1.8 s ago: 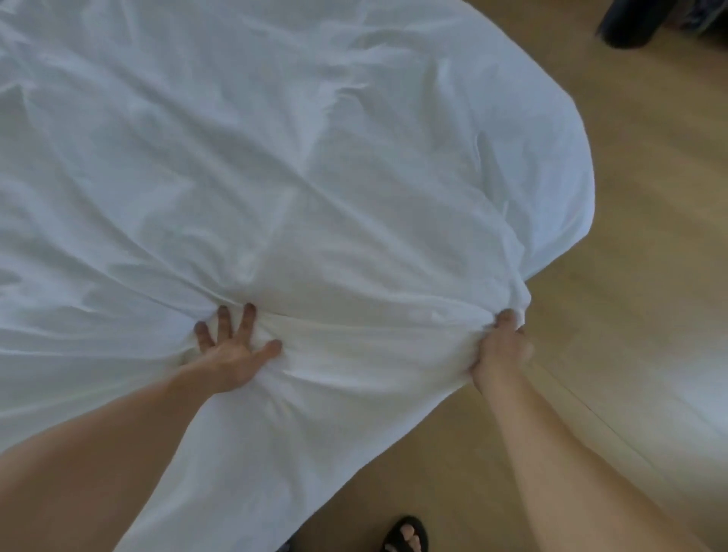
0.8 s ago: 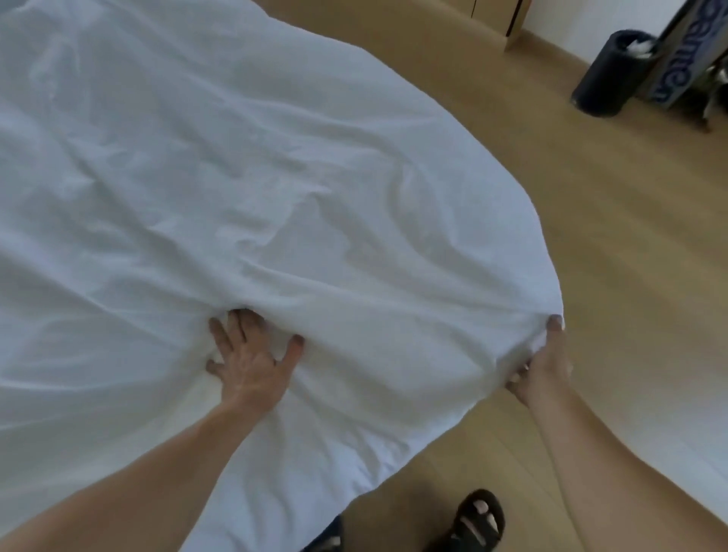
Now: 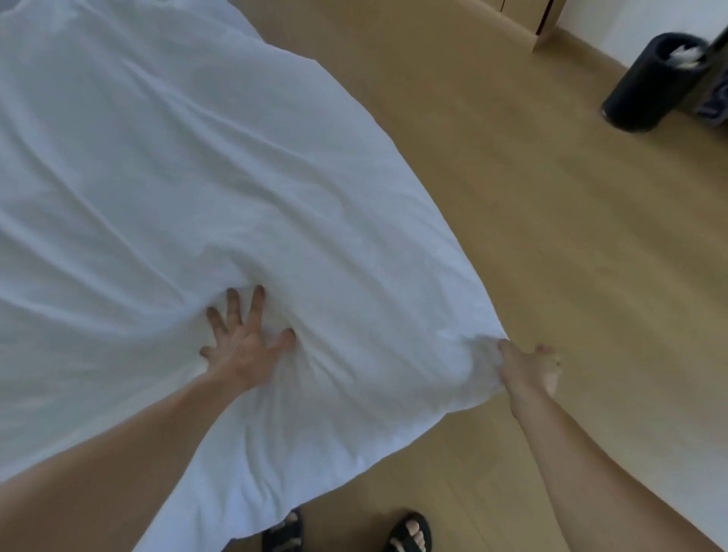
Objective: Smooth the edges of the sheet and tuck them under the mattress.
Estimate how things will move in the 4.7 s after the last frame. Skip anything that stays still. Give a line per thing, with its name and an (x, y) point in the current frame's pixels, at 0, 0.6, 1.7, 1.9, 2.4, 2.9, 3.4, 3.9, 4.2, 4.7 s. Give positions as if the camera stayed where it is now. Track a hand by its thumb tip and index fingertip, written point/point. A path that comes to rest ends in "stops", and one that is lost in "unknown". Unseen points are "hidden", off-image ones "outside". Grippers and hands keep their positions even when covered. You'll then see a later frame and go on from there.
white duvet sheet: (210, 250) (235, 212) (229, 134) (196, 120) (151, 91) (127, 54) (121, 11) outside outside outside
left hand: (294, 328)/(257, 287) (352, 252)/(322, 222) (339, 173)/(311, 175) (308, 147)/(278, 150) (249, 95)/(222, 110) (241, 18)/(207, 51) (245, 11)/(200, 28) (202, 5)/(206, 10) outside (211, 6)/(190, 19)
right hand: (501, 342)/(531, 351) (494, 243)/(506, 270) (395, 154)/(401, 155) (332, 110)/(341, 100) (320, 81)/(333, 83) (223, 19)/(230, 41) outside outside outside outside

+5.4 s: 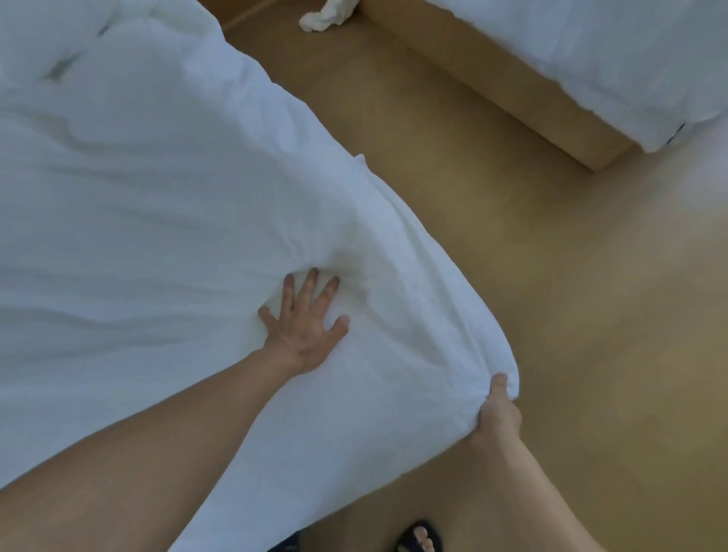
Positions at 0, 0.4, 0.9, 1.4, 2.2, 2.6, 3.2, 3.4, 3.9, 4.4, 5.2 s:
white duvet sheet: (193, 273) (220, 233) (210, 212) (206, 187) (170, 166) (153, 158) (161, 104) (145, 99) (99, 73) (66, 56) (53, 13)
left hand: (345, 314)/(333, 276) (358, 252)/(345, 217) (361, 215)/(347, 189) (354, 189)/(331, 167) (285, 139)/(257, 128) (272, 135)/(247, 130) (250, 89)/(226, 93) (249, 84)/(227, 88) (200, 70)/(173, 71) (182, 49)/(167, 54) outside/(116, 6)
right hand: (496, 365)/(477, 377) (478, 312)/(466, 328) (456, 273)/(472, 277) (454, 218)/(466, 245) (332, 133)/(340, 153) (355, 142)/(364, 165) (307, 71)/(312, 78) (302, 77)/(311, 90) (219, 34)/(228, 43) outside outside

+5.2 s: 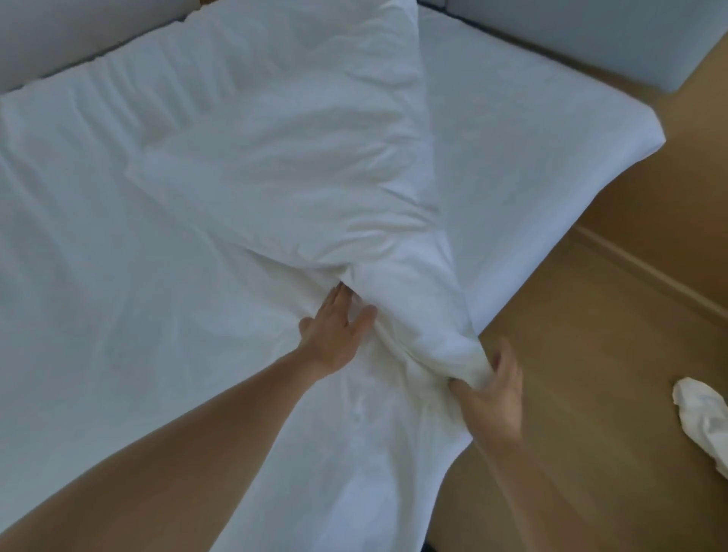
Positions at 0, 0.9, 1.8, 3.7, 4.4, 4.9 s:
white duvet sheet: (216, 250) (295, 180) (345, 194) (501, 152) (530, 163) (531, 189)
left hand: (373, 302)/(356, 270) (385, 226)/(373, 232) (452, 228)/(388, 229) (612, 237)/(593, 257) (563, 274)/(542, 302) (576, 315)/(568, 340)
right hand: (444, 377)/(493, 344) (478, 297)/(506, 233) (570, 255)/(575, 199) (701, 189)/(689, 198) (685, 141)/(667, 155) (718, 158)/(711, 182)

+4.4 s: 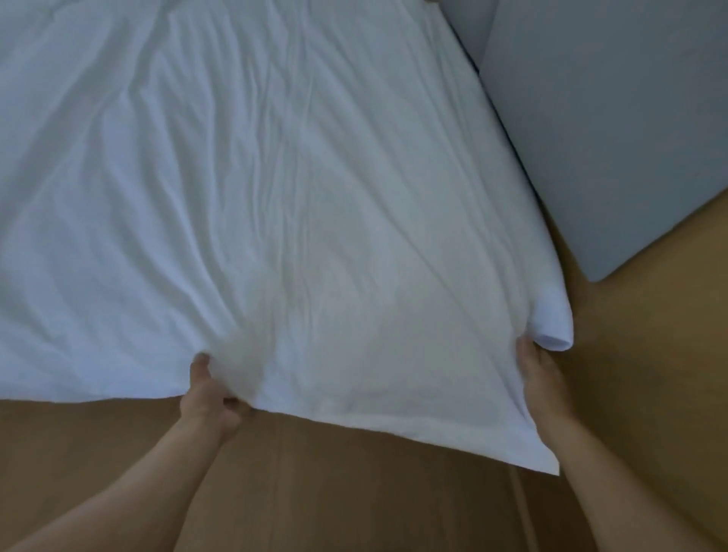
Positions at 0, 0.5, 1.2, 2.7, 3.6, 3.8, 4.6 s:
white duvet sheet: (262, 211) (216, 231) (141, 207) outside outside outside outside
left hand: (206, 343)/(216, 367) (177, 391)/(194, 422) (76, 372)/(105, 387) outside outside outside outside
right hand: (530, 338)/(530, 348) (537, 387)/(521, 414) (322, 372)/(307, 400) (27, 428)/(47, 421) outside outside outside

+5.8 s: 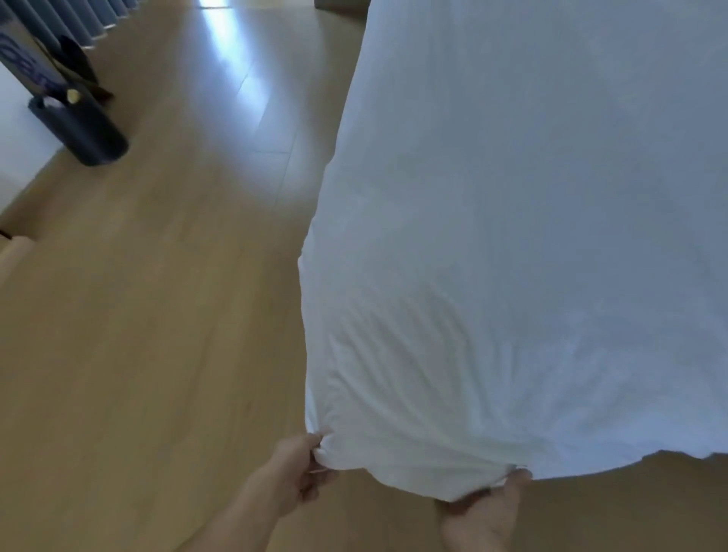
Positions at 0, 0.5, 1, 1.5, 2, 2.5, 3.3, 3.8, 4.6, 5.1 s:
white duvet sheet: (523, 222) (473, 233) (463, 267) (456, 285) (524, 182) (719, 158) stops
left hand: (323, 442)/(333, 452) (311, 338)/(300, 359) (328, 383)/(331, 388) (289, 372)/(300, 388) (285, 341)/(279, 323) (387, 148)/(408, 17) unknown
right hand: (501, 441)/(475, 433) (426, 403)/(400, 411) (349, 418)/(369, 406) (379, 458)/(357, 459) (373, 439)/(409, 453) (719, 293)/outside unknown

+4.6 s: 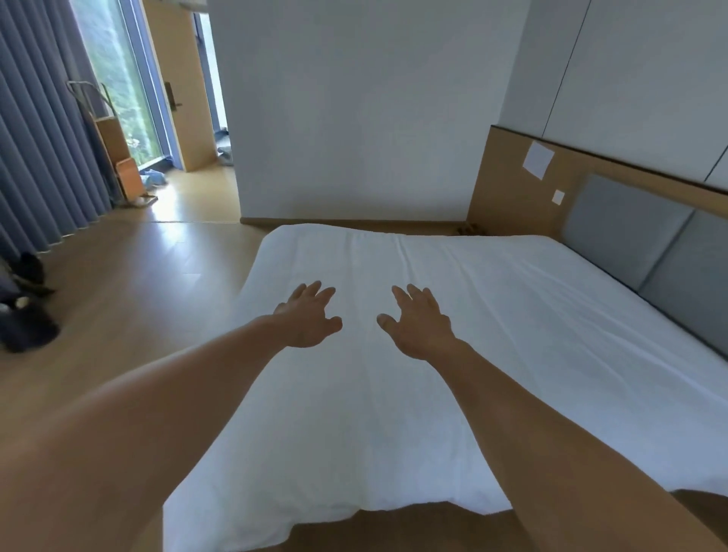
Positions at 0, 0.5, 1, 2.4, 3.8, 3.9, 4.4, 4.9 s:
white duvet sheet: (455, 341) (455, 341) (455, 341) (455, 341) (455, 341) (293, 229) (270, 226) (254, 214)
left hand: (340, 317)/(329, 283) (156, 310)/(157, 272) (114, 261)/(113, 236) (198, 171)/(202, 164) (270, 235)/(283, 237) (270, 240)/(280, 242) (255, 227)/(255, 224) (239, 219)/(243, 229)
right hand: (382, 313)/(397, 285) (205, 304)/(233, 277) (147, 264)/(172, 247) (212, 173)/(226, 171) (266, 233)/(275, 236) (267, 235)/(275, 237) (247, 241)/(243, 255) (229, 228)/(235, 231)

